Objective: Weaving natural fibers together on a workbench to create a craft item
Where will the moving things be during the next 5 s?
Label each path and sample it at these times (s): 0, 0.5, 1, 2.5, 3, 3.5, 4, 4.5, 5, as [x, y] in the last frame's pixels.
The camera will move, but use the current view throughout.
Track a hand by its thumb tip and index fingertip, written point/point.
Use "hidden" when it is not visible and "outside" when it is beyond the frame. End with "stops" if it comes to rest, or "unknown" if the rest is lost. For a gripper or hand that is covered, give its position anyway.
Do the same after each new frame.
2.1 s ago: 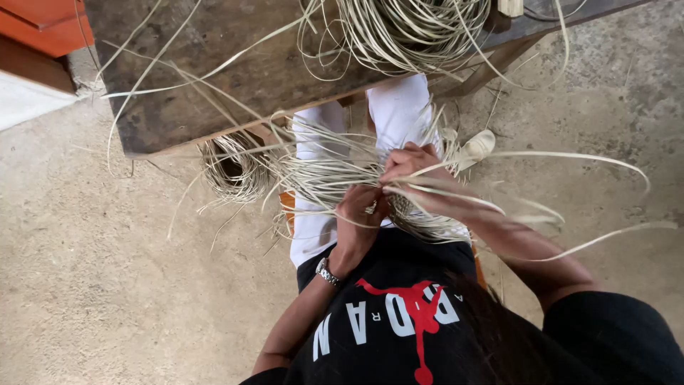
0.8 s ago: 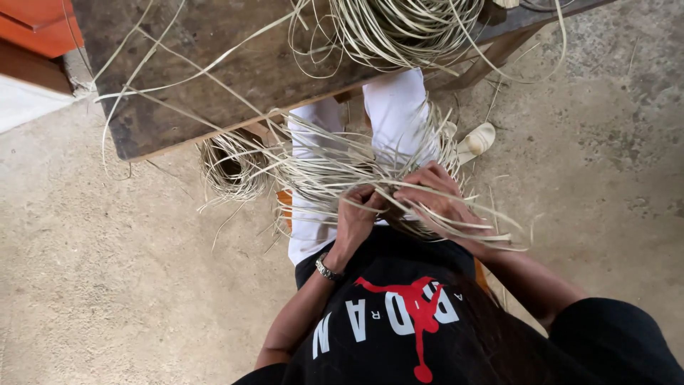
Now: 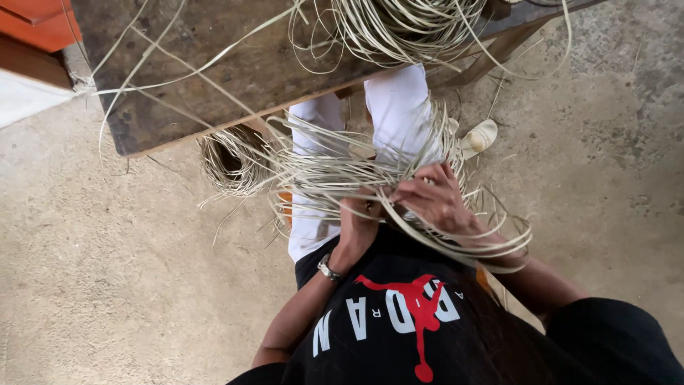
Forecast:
partly woven straw piece with loose fiber ends: [387, 190] [393, 190] [398, 191] [393, 188] [397, 185] [400, 172] [382, 146] [367, 114] [377, 127]
left hand: [392, 192]/[393, 194] [392, 196]/[395, 186] [395, 190]/[397, 192] [400, 188]/[398, 190] [398, 184]/[395, 186] [393, 164]/[385, 171] [382, 134]/[375, 133] [374, 104]/[366, 98] [378, 128]/[373, 134]
right hand: [396, 198]/[396, 199] [392, 191]/[396, 185] [410, 208]/[410, 206] [401, 186]/[402, 189] [407, 182]/[415, 187] [411, 182]/[399, 174] [369, 173]/[381, 153] [370, 124]/[372, 133] [377, 148]/[372, 146]

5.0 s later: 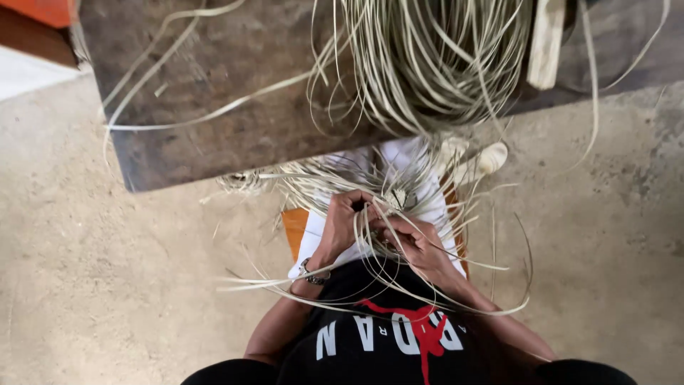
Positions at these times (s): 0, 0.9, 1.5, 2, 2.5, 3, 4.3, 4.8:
partly woven straw piece with loose fiber ends: [385, 207] [389, 252] [381, 258] [391, 241] [393, 243] [395, 227] [388, 246] [388, 246]
single long straw strand: hidden hidden hidden hidden hidden hidden [408, 189] [413, 268]
left hand: [386, 207]/[380, 209] [403, 248]/[384, 225] [320, 145]/[318, 146] [259, 173]/[206, 165] [381, 245]/[368, 264] [386, 246]/[370, 260] [382, 283]/[377, 261] [364, 308]/[376, 311]
right hand: [382, 232]/[378, 229] [387, 277]/[380, 272] [379, 292]/[379, 286] [386, 296]/[385, 285] [414, 294]/[414, 283] [519, 350]/[526, 361] [421, 227]/[426, 225] [392, 317]/[384, 292]

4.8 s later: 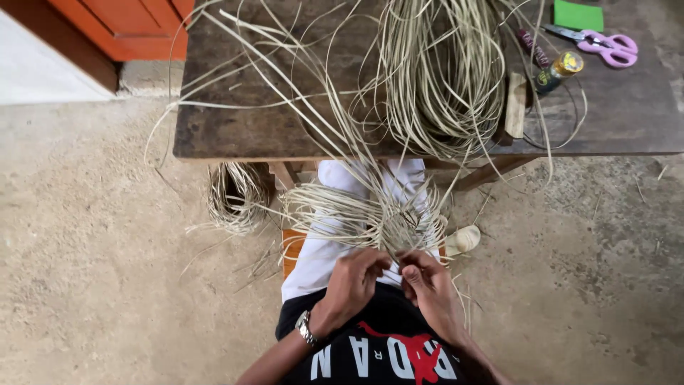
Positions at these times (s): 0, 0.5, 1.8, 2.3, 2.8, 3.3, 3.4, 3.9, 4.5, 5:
single long straw strand: [425, 227] [377, 267] [452, 200] [462, 212] [464, 185] [493, 226] [503, 213] [513, 226] [454, 183] [447, 204]
left hand: [376, 267]/[389, 266] [365, 305]/[365, 308] [298, 307]/[297, 310] [281, 311]/[272, 320] [362, 251]/[369, 259] [394, 272]/[393, 293] [388, 273]/[387, 294] [349, 313]/[346, 329] [389, 267]/[396, 280] [375, 271]/[378, 286]
right hand: [405, 267]/[394, 257] [368, 268]/[367, 273] [600, 98]/[601, 95] [664, 103]/[666, 103] [567, 175]/[569, 166] [409, 262]/[405, 265] [454, 226]/[444, 233] outside [403, 280]/[398, 263] [434, 229]/[429, 233]

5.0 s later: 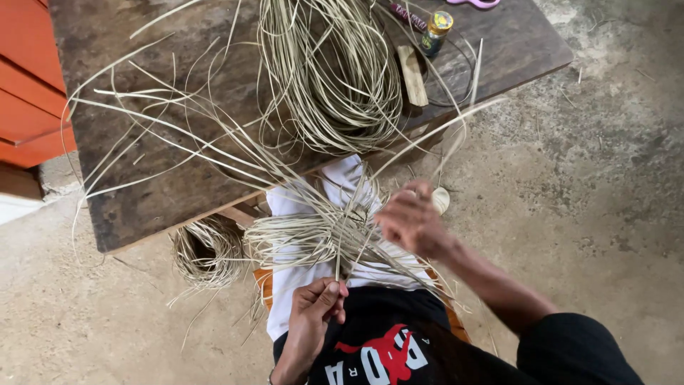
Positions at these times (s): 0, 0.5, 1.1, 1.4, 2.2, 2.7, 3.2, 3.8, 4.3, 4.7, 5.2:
partly woven straw piece with loose fiber ends: [348, 233] [348, 233] [348, 233] [348, 233] [347, 229] [350, 246] [349, 254] [345, 247] [347, 250] stops
single long straw strand: [381, 192] [387, 211] [386, 190] [370, 217] [352, 206] [369, 200] hidden hidden hidden hidden hidden
left hand: [337, 284]/[347, 296] [319, 302]/[328, 318] [350, 278]/[348, 268] [249, 279]/[247, 279] [337, 225]/[333, 227] [330, 248]/[333, 251] [336, 250]/[339, 254] [337, 251]/[339, 253] [335, 262]/[342, 251] [339, 255]/[346, 254] [344, 255]/[345, 252]
right hand: [380, 220]/[376, 225] [473, 102]/[468, 109] [357, 249]/[352, 252] [361, 215]/[368, 221] [340, 212]/[349, 211] [367, 198]/[371, 198] [363, 248]/[361, 244] [331, 181]/[331, 181] [338, 243]/[340, 251] [362, 272]/[358, 262] [338, 238]/[342, 237]

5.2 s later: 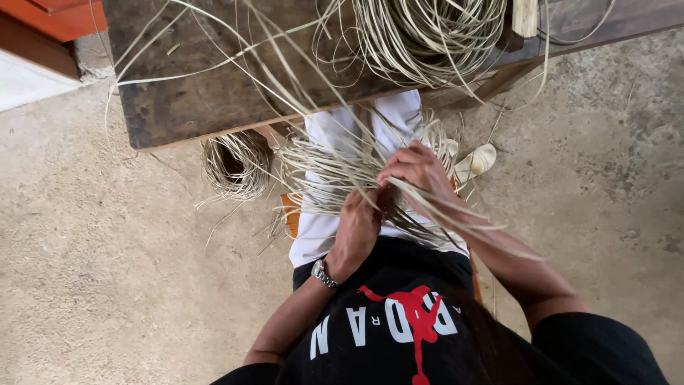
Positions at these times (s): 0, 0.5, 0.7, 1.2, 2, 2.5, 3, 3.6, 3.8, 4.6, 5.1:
partly woven straw piece with loose fiber ends: [389, 197] [390, 199] [397, 200] [401, 202] [406, 201] [406, 201] [410, 199] [408, 198] [409, 198] [410, 201] [408, 186]
left hand: [386, 200]/[387, 196] [386, 194]/[390, 198] [391, 194]/[395, 192] [392, 203]/[392, 203] [400, 198]/[399, 199] [398, 201]/[399, 198] [403, 192]/[400, 183] [400, 190]/[400, 193] [403, 190]/[402, 193] [403, 199]/[394, 205] [403, 176]/[395, 177]
right hand: [383, 179]/[386, 178] [394, 199]/[394, 195] [403, 213]/[407, 208] [394, 186]/[397, 184] [403, 195]/[406, 196] [404, 194]/[399, 193] [422, 209]/[413, 200] [411, 212]/[411, 209] [416, 213]/[414, 213] [412, 223]/[413, 220] [407, 213]/[405, 208]

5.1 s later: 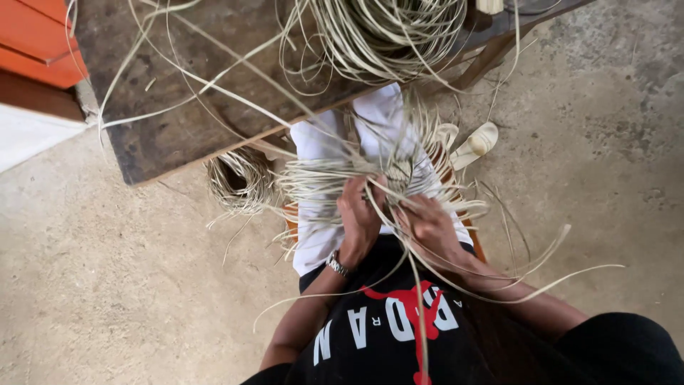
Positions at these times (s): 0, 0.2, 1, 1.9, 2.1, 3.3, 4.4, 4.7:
partly woven straw piece with loose fiber ends: [389, 186] [392, 185] [381, 182] [370, 182] [368, 179] [370, 181] [381, 178] [383, 178]
left hand: [384, 177]/[377, 178] [388, 184]/[384, 187] [381, 172]/[369, 178] [181, 80]/[194, 91] [181, 75]/[199, 86] [320, 144]/[317, 133] [365, 178]/[356, 186] [380, 178]/[371, 187]
right hand: [395, 211]/[392, 207] [409, 210]/[405, 200] [376, 217]/[391, 212] [430, 234]/[428, 235] [493, 249]/[496, 252] [386, 212]/[407, 216] [374, 211]/[394, 214] [376, 211]/[396, 219]

